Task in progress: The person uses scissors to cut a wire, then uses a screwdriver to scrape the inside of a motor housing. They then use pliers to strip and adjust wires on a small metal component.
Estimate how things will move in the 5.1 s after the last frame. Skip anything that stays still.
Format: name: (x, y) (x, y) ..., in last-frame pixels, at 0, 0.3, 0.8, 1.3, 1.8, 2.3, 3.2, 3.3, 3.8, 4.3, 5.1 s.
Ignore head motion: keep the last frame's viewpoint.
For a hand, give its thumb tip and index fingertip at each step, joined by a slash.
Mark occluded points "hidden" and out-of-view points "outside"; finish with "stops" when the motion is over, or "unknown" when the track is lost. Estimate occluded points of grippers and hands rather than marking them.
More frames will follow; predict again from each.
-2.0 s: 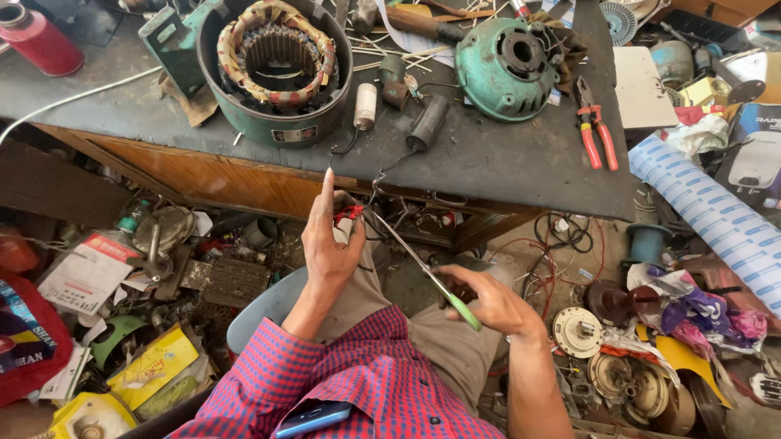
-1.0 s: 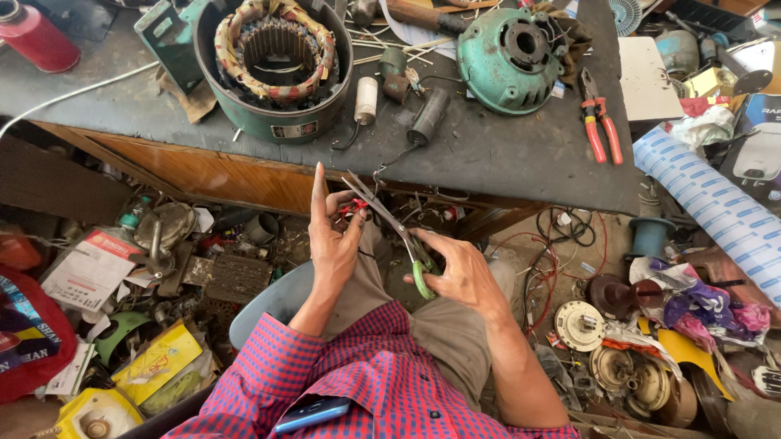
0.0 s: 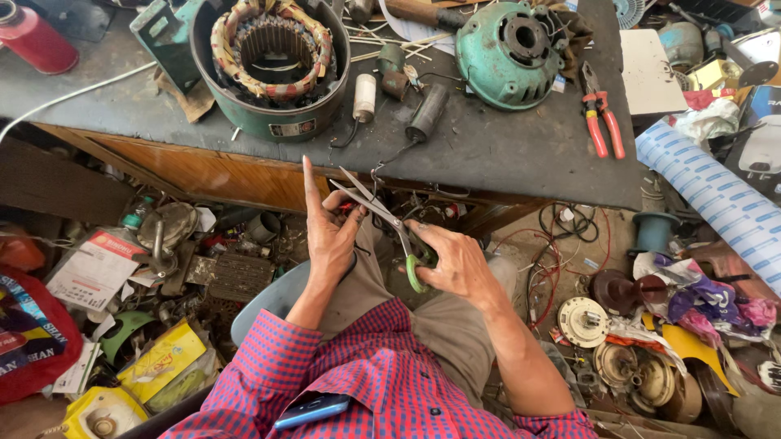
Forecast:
green-handled scissors: (398, 226) (398, 224) (398, 223) (402, 222) (401, 225) (399, 224) (426, 254) (442, 250) (462, 276) (454, 276) (452, 274)
small red wire piece: (349, 209) (348, 208) (346, 210) (345, 211) (352, 208) (348, 210) (338, 220) (340, 226) hidden hidden hidden
left hand: (361, 210)/(302, 162) (361, 207)/(305, 161) (361, 210)/(308, 162) (360, 209)/(306, 163) (360, 211)/(308, 163) (360, 211)/(309, 160) (346, 225)/(317, 169) (345, 234)/(331, 177) (463, 51)/outside (354, 114)/(383, 65) (360, 137)/(373, 78)
right hand: (404, 270)/(413, 219) (418, 270)/(410, 222) (401, 268)/(411, 216) (426, 248)/(412, 213) (411, 257)/(409, 221) (417, 254)/(410, 219) (432, 290)/(427, 250) (442, 291)/(441, 248) (450, 302)/(453, 286) (444, 302)/(446, 283) (440, 303)/(442, 281)

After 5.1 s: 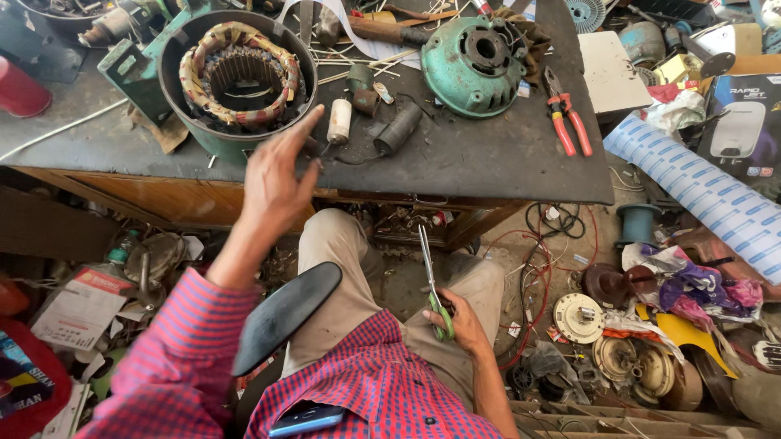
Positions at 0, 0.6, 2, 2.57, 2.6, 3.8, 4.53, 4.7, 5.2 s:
green-handled scissors: (432, 285) (419, 293) (378, 242) (390, 239) (390, 239) (390, 235) (386, 233) (386, 232) (429, 211)
left hand: (314, 162)/(317, 105) (351, 230)/(343, 179) (357, 233)/(322, 182) (365, 231)/(328, 172) (365, 231)/(327, 172) (355, 229)/(322, 180) (363, 233)/(331, 183) (365, 234)/(327, 179) (345, 240)/(312, 185)
right hand: (423, 315)/(423, 293) (422, 343)/(411, 299) (373, 278)/(387, 232) (400, 268)/(400, 232) (400, 268)/(400, 231) (405, 262)/(394, 221) (392, 258)/(388, 219) (396, 257)/(392, 219) (418, 237)/(431, 206)

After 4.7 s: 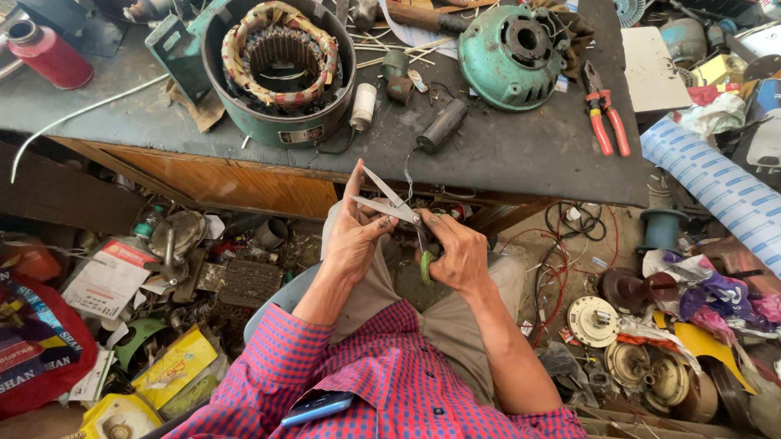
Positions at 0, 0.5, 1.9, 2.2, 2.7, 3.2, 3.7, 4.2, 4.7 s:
green-handled scissors: (415, 221) (458, 203) (520, 243) (536, 221) (511, 269) (476, 279) (482, 280) stops
black cylindrical capacitor: (443, 126) (439, 116) (439, 116) (439, 116) (439, 116) (439, 116) (439, 116) (439, 116) (417, 81)
white cylindrical capacitor: (362, 106) (362, 106) (362, 106) (362, 106) (362, 106) (381, 105) (376, 103) (383, 96) (431, 73)
left hand: (394, 220)/(360, 164) (373, 226)/(344, 169) (282, 222)/(268, 191) (386, 190)/(413, 142) (380, 163)/(380, 136) (384, 160)/(383, 150) (360, 158)/(362, 150) (376, 140)/(381, 126) (410, 2)/outside
right hand: (423, 247)/(422, 208) (445, 228)/(461, 199) (487, 266)/(525, 242) (506, 249)/(552, 221) (493, 298)/(517, 266) (466, 304)/(481, 280) (470, 297)/(484, 277) (473, 294)/(485, 275) (473, 291)/(485, 274)

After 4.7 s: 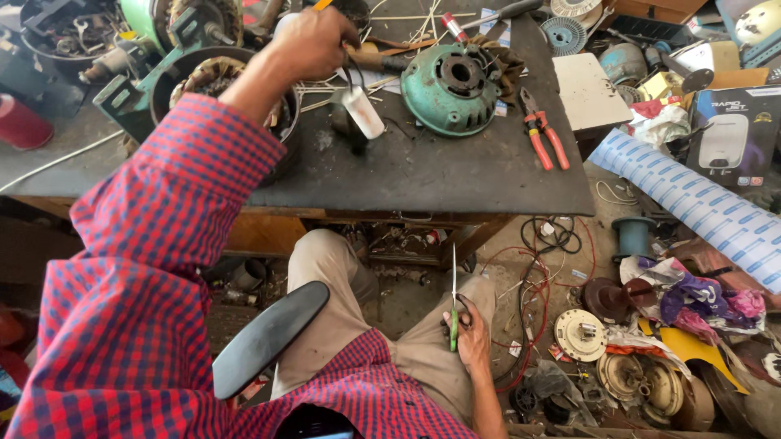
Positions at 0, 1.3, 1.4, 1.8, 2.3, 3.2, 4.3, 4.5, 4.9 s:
green-handled scissors: (454, 299) (459, 298) (460, 299) (459, 297) (459, 298) (457, 298) (482, 304) (521, 242) (527, 172)
white cylindrical capacitor: (362, 112) (268, 37) (254, 35) (303, 72) hidden hidden hidden hidden hidden
teal motor end cover: (449, 89) (449, 89) (449, 89) (449, 89) (449, 89) (449, 89) (450, 98) (449, 100) (457, 105)
left hand: (338, 49)/(350, 42) (328, 24)/(326, 19) (327, 27)/(325, 24) (325, 40)/(317, 38) (366, 117)/(378, 78) (373, 109)/(376, 84) (460, 73)/(441, 47) (456, 78)/(437, 67) (467, 82)/(452, 66)
right hand: (445, 315)/(457, 295) (449, 313)/(461, 296) (450, 313)/(461, 296) (448, 312)/(460, 296) (447, 313)/(461, 297) (448, 311)/(458, 296) (459, 328)/(485, 302) (502, 271)/(538, 251) (525, 205)/(541, 176)

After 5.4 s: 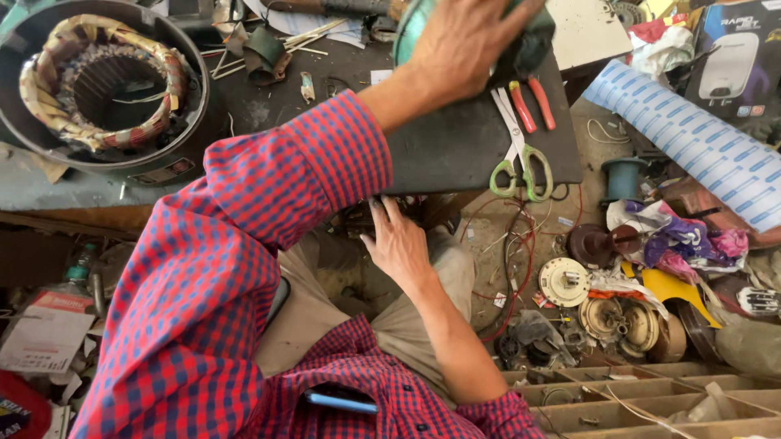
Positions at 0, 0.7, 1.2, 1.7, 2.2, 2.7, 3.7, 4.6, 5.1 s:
teal motor end cover: (473, 37) (489, 48) (493, 56) (479, 71) (448, 117) (411, 114) (417, 116) (428, 114) (428, 114)
wooden workbench drawer: (397, 199) (383, 256) (374, 241) (376, 215) (376, 202) (376, 188) stops
left hand: (483, 45)/outside (519, 76)/(574, 54) (527, 92)/(590, 58) (492, 103)/(544, 101) (426, 160)/(480, 169) (331, 201)/(360, 169) (357, 150)/(317, 89) (515, 406)/(598, 377) outside
right hand: (364, 235)/(375, 199) (390, 283)/(393, 274) (385, 254)/(390, 245) (388, 217)/(389, 198) (436, 268)/(436, 257) (436, 266)/(436, 254) (444, 266)/(447, 255) (488, 231)/(497, 218) (522, 209)/(533, 200)

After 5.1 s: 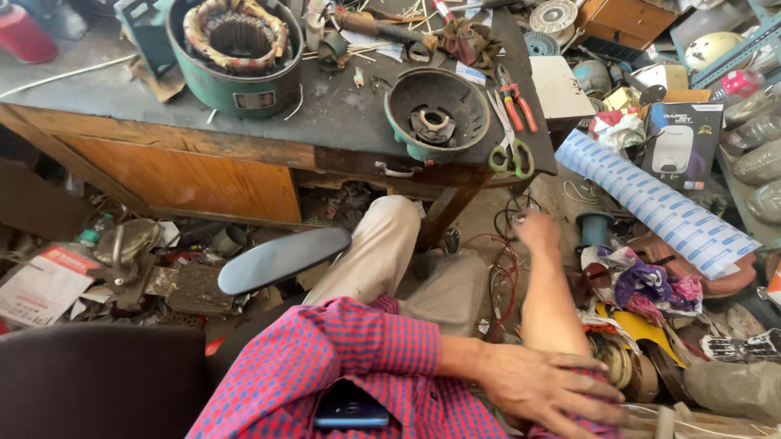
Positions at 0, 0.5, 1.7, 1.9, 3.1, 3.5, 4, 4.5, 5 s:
teal motor end cover: (437, 115) (437, 115) (436, 187) (443, 157) stops
left hand: (526, 433)/(592, 437) (534, 436)/(584, 436) (341, 206)/(317, 158) (344, 144)/(332, 108) (406, 33)/(404, 31) (419, 43)/(425, 39) (414, 38)/(420, 39) (414, 42)/(423, 42) (426, 60)/(430, 51)
right hand: (512, 223)/(522, 217) (487, 255)/(498, 246) (435, 298)/(435, 286) (348, 304)/(359, 264) (322, 339)/(287, 316) (402, 86)/(391, 69) outside outside outside

